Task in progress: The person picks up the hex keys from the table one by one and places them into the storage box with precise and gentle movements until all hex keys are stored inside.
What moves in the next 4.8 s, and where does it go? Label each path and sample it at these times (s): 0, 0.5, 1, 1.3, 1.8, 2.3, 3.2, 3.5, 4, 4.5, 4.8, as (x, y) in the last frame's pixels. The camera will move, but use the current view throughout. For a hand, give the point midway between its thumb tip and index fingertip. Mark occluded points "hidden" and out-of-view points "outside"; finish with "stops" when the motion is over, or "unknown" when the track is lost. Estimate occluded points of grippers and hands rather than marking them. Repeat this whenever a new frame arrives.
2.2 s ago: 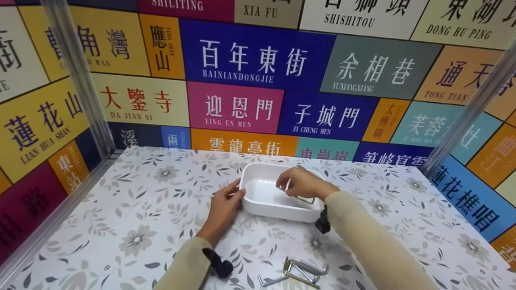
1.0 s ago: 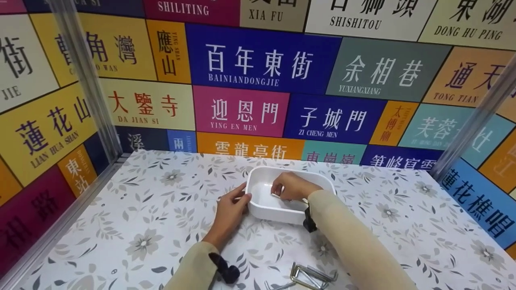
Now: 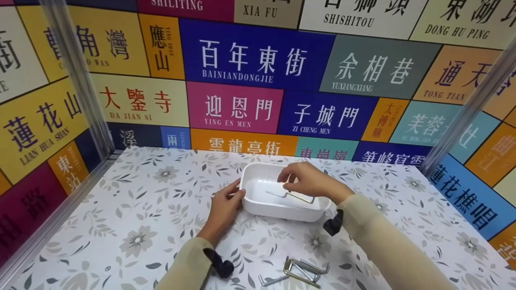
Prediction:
short silver hex key: (314, 267) (314, 267) (314, 267) (314, 267) (314, 266) (308, 259) (303, 254) (300, 238) (295, 214) (291, 192) (283, 188)
right hand: (286, 182) (305, 212) (315, 249) (317, 258) (317, 257) (311, 252) (308, 248) (315, 244) (312, 212) (296, 190) (287, 184)

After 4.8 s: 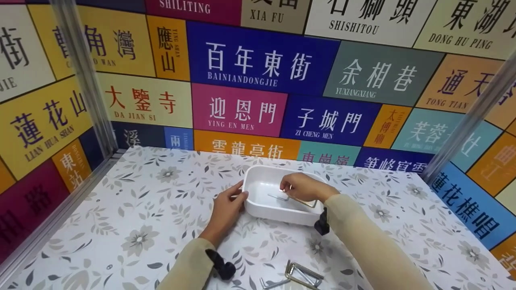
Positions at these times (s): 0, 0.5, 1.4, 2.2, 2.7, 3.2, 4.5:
right hand: (289, 188) (281, 183) (278, 188) (287, 177) (299, 212) (310, 250) unknown

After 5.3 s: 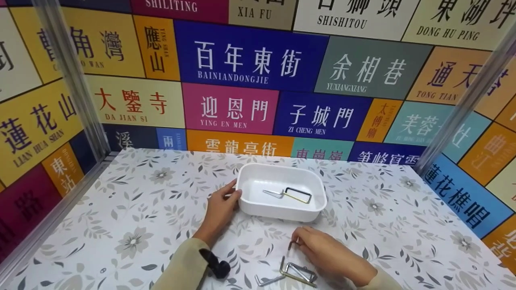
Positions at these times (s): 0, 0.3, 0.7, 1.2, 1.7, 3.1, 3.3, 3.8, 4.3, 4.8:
thin gold hex key: (292, 242) (292, 237) (294, 210) (285, 184) (278, 182) (264, 182) (263, 184) (265, 187) stops
right hand: (300, 241) (303, 234) (304, 209) (295, 182) (286, 177) (270, 178) (269, 179) (267, 182) (273, 176) (281, 197)

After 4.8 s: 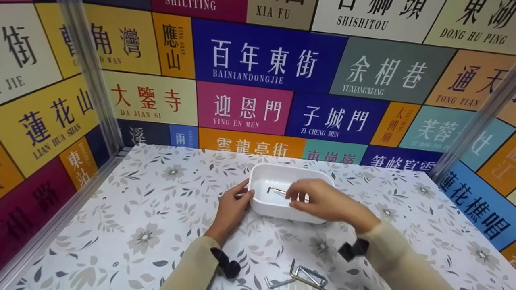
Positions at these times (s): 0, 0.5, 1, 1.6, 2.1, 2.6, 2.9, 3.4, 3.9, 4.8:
small copper-toned hex key: (310, 273) hidden hidden (303, 262) (302, 261) (303, 256) (304, 253) (308, 233) (305, 210) (289, 190)
right hand: (294, 199) (305, 258) (309, 263) (311, 261) (313, 258) (311, 253) (312, 250) (315, 232) (314, 208) (298, 186)

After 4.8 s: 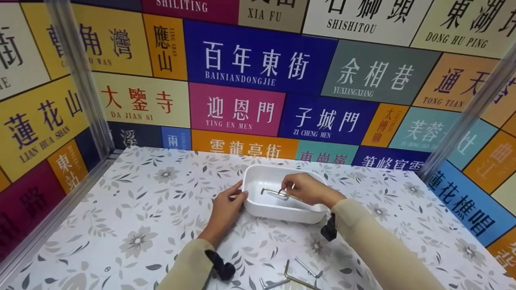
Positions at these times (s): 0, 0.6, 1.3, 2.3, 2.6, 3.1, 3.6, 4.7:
small copper-toned hex key: (282, 190) (279, 184) (272, 183) (268, 188) stops
right hand: (291, 187) (287, 181) (280, 180) (272, 184) (272, 184) (274, 180) (289, 201) (306, 259)

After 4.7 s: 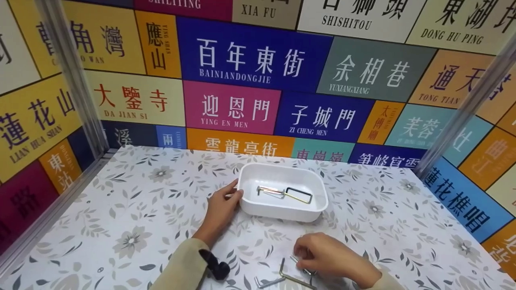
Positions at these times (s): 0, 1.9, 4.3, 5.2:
silver hex key: (303, 267) hidden (294, 246) (299, 208)

